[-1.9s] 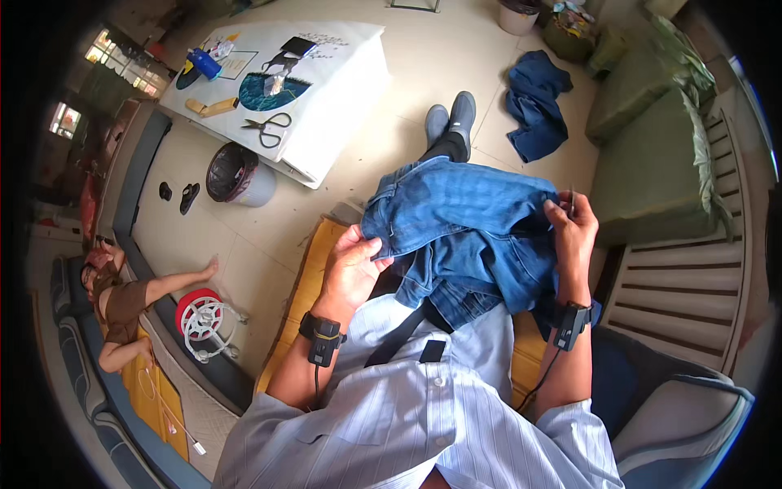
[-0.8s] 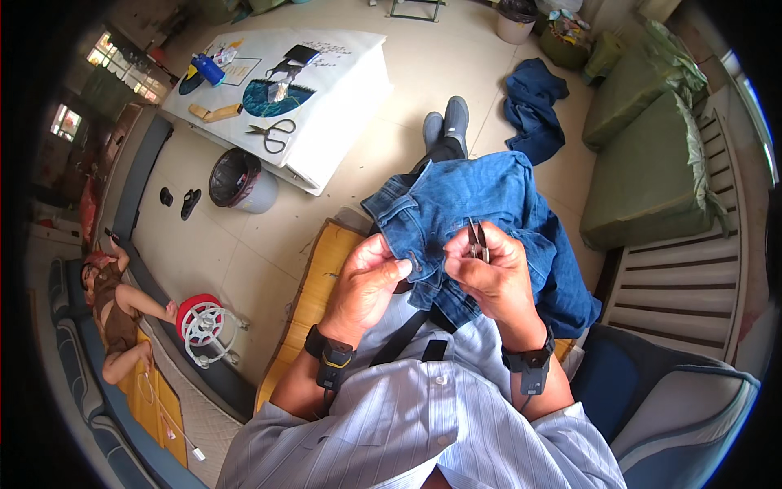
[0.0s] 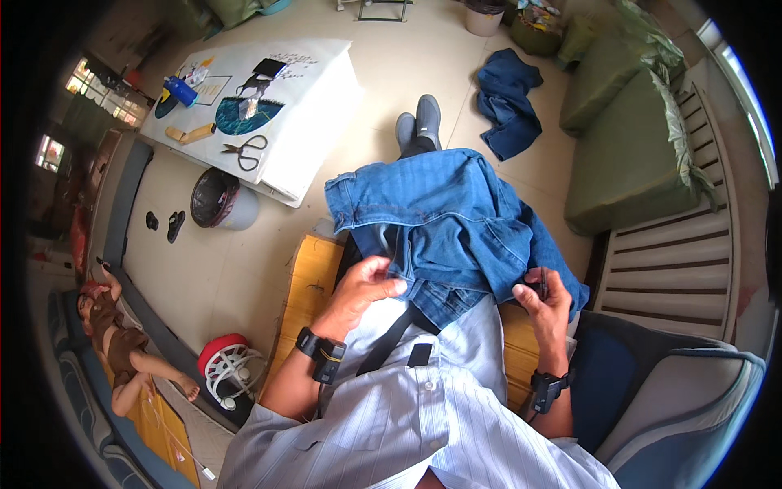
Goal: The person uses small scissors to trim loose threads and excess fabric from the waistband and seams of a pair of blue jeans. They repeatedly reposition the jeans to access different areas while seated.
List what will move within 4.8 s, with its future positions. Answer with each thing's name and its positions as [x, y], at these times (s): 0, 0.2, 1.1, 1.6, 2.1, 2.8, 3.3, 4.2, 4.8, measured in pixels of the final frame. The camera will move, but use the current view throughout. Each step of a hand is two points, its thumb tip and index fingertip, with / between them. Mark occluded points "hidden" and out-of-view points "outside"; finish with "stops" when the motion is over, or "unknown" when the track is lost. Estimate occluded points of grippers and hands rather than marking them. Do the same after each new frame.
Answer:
blue denim jeans: [452, 230] [450, 231] [406, 256] [413, 262] [428, 261] [407, 284] [413, 290] [410, 275] [416, 272]
small black thread snips: [541, 286] [529, 289] [487, 269] [558, 318] [542, 317] [474, 230] [474, 266] [455, 278] [503, 241]
left hand: [395, 279]/[396, 267] [392, 278]/[391, 269] [289, 332]/[292, 325] [340, 237]/[331, 213] [422, 273]/[423, 234] [380, 366]/[376, 359] [402, 236]/[400, 229] [379, 242]/[385, 238] [415, 271]/[409, 259]
right hand: [515, 286]/[527, 279] [506, 291]/[519, 278] [480, 285]/[480, 260] [540, 337]/[544, 324] [525, 327]/[525, 328] [461, 237]/[459, 239] [461, 263]/[460, 262] [448, 280]/[448, 274] [485, 245]/[483, 243]

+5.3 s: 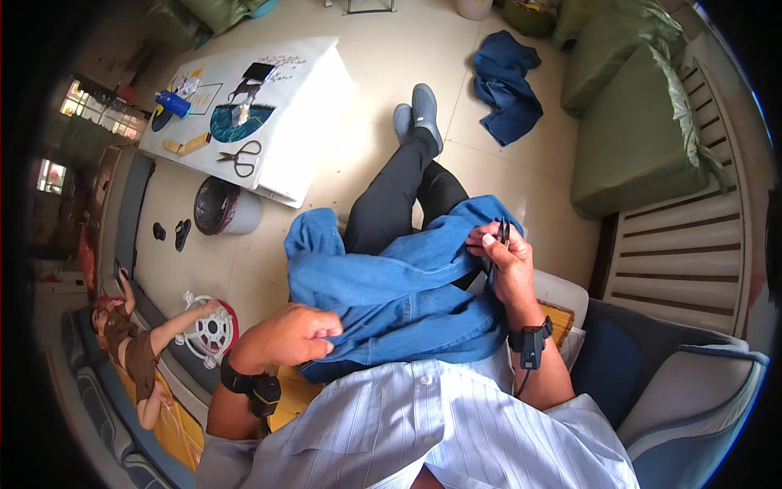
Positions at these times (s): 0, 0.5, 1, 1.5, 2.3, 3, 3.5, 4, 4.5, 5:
blue denim jeans: [403, 293] [411, 299] [394, 287] [401, 285] [418, 255] [375, 274] [382, 276] [357, 277] [390, 282] [395, 295]
small black thread snips: [503, 235] [493, 250] [504, 255] [497, 249] [501, 237] [481, 232] [423, 240] [490, 220] [513, 262] [450, 320]
left hand: [331, 350]/[331, 339] [417, 272]/[422, 255] [321, 178]/[324, 184] [380, 263]/[371, 250] [453, 336]/[454, 303] [309, 249]/[318, 240] [330, 279]/[337, 271] [242, 260]/[252, 255] [329, 310]/[308, 272] [287, 369]/[292, 364]
right hand: [487, 238]/[481, 231] [476, 253]/[471, 248] [489, 255]/[486, 252] [482, 252]/[479, 249] [485, 238]/[481, 236] [463, 238]/[463, 238] [400, 239]/[408, 239] [449, 237]/[464, 199] [478, 273]/[489, 246] [436, 350]/[429, 332]

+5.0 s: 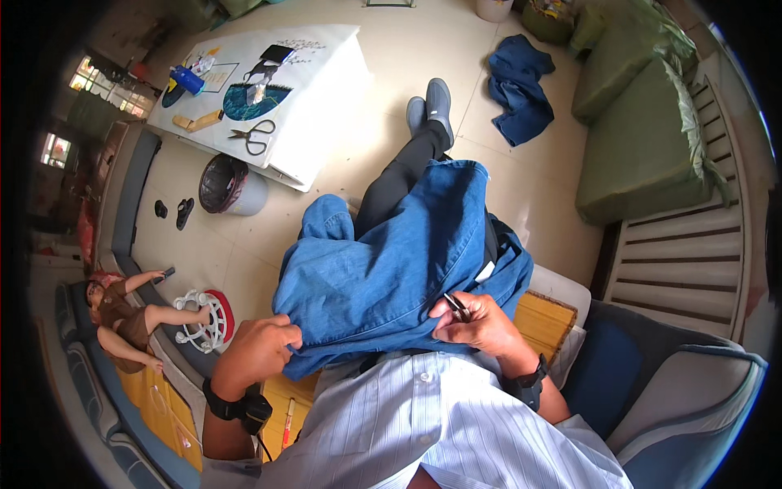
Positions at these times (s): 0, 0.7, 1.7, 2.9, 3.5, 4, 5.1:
blue denim jeans: [403, 279] [407, 274] [405, 287] [401, 293] stops
small black thread snips: [457, 307] [494, 224] [479, 310] [495, 252] [502, 253] [504, 248] [461, 259]
left hand: [287, 349]/[293, 345] [324, 287]/[320, 279] [432, 252]/[452, 230] [440, 244]/[438, 246] [434, 251]/[441, 234] [437, 257]/[440, 250] [448, 264]/[449, 240]
right hand: [441, 337]/[435, 318] [474, 241]/[484, 228] [458, 326]/[462, 304] [468, 275]/[471, 248] [471, 276]/[476, 248] [504, 254]/[490, 252] [466, 278]/[471, 257]

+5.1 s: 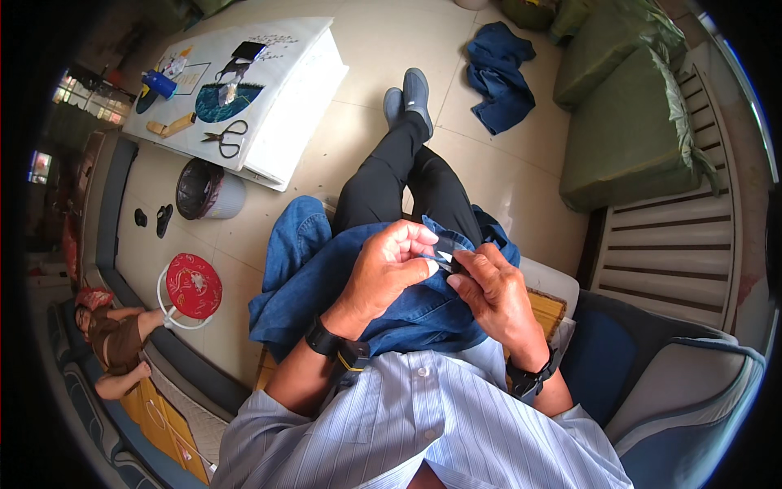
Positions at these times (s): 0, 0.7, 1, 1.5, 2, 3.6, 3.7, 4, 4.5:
small black thread snips: [447, 260] [448, 264] [447, 263] [497, 244] [471, 248] [496, 237] [498, 237] [503, 245] [450, 280]
left hand: [433, 267]/[433, 240] [433, 269]/[433, 240] [433, 268]/[433, 239] [426, 270]/[429, 240] [405, 280]/[411, 253] [414, 285]/[415, 279] [413, 285]/[415, 278] [414, 277]/[416, 268] [418, 277]/[420, 265]
right hand: [453, 280]/[457, 258] [452, 280]/[456, 261] [451, 280]/[456, 261] [498, 251]/[491, 239] [459, 270]/[456, 250] [481, 261]/[475, 240] [483, 257]/[477, 238] [504, 253]/[487, 241] [454, 296]/[457, 271]

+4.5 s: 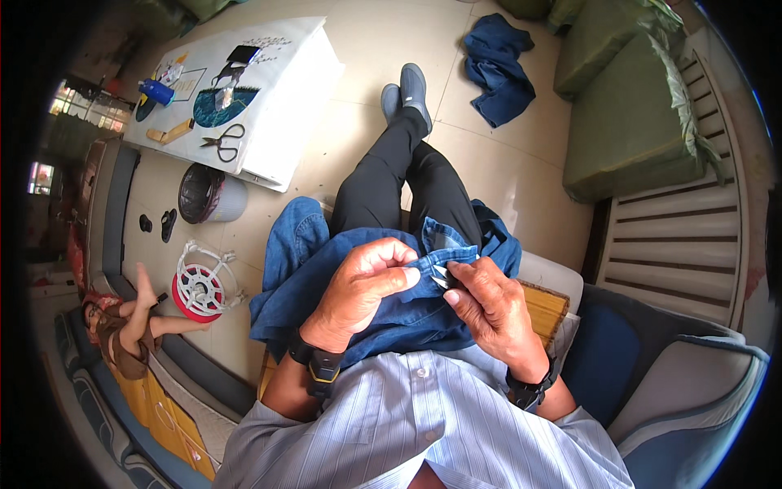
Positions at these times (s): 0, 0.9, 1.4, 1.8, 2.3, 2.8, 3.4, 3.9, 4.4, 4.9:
small black thread snips: [444, 279] [445, 283] [441, 282] [436, 279] [433, 280] [451, 270] [433, 281] [431, 281] [448, 252] [455, 236]
left hand: [412, 277]/[414, 264] [419, 282]/[424, 255] [414, 280]/[420, 252] [413, 279]/[420, 252] [409, 279]/[416, 252] [408, 279]/[414, 252] [409, 279]/[417, 255] [407, 280]/[417, 255] [407, 294]/[414, 261] [414, 294]/[419, 276]
right hand: [449, 295]/[451, 270] [449, 297]/[451, 275] [446, 296]/[445, 275] [441, 295]/[440, 271] [438, 294]/[436, 276] [454, 287]/[448, 270] [439, 297]/[436, 275] [439, 295]/[435, 278] [458, 258]/[448, 252] [463, 244]/[459, 239]

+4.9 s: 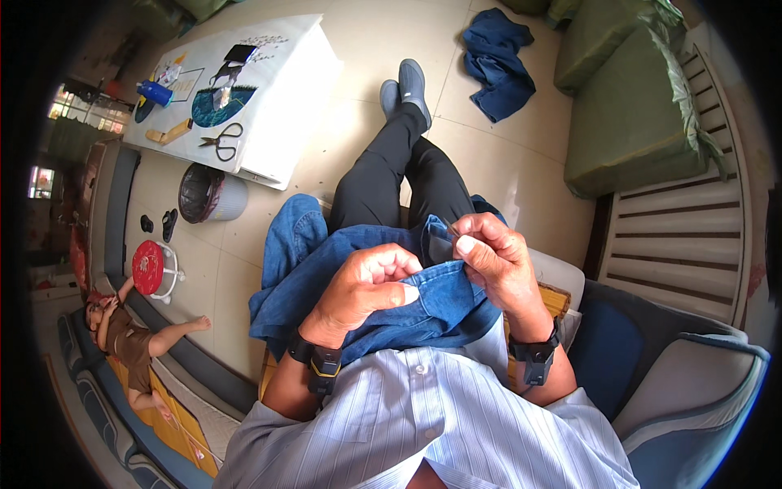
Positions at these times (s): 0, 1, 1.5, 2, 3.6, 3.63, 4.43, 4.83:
blue denim jeans: [389, 308] [385, 304] [387, 307] [383, 306] [381, 286] stops
small black thread snips: [453, 232] [500, 225] [503, 242] [477, 259] [509, 282] [509, 282] [512, 230] [463, 211]
left hand: [412, 292]/[417, 274] [393, 294]/[393, 278] [386, 296]/[382, 282] [403, 282]/[409, 272] [367, 227]/[362, 206] [376, 227]/[371, 207] [363, 251]/[363, 229] [361, 272]/[360, 253]
right hand: [461, 241]/[457, 235] [509, 221]/[496, 210] [493, 264]/[493, 234] [460, 282]/[465, 254] [487, 300]/[499, 269] [487, 300]/[500, 269] [487, 243]/[499, 212] [437, 229]/[442, 197]

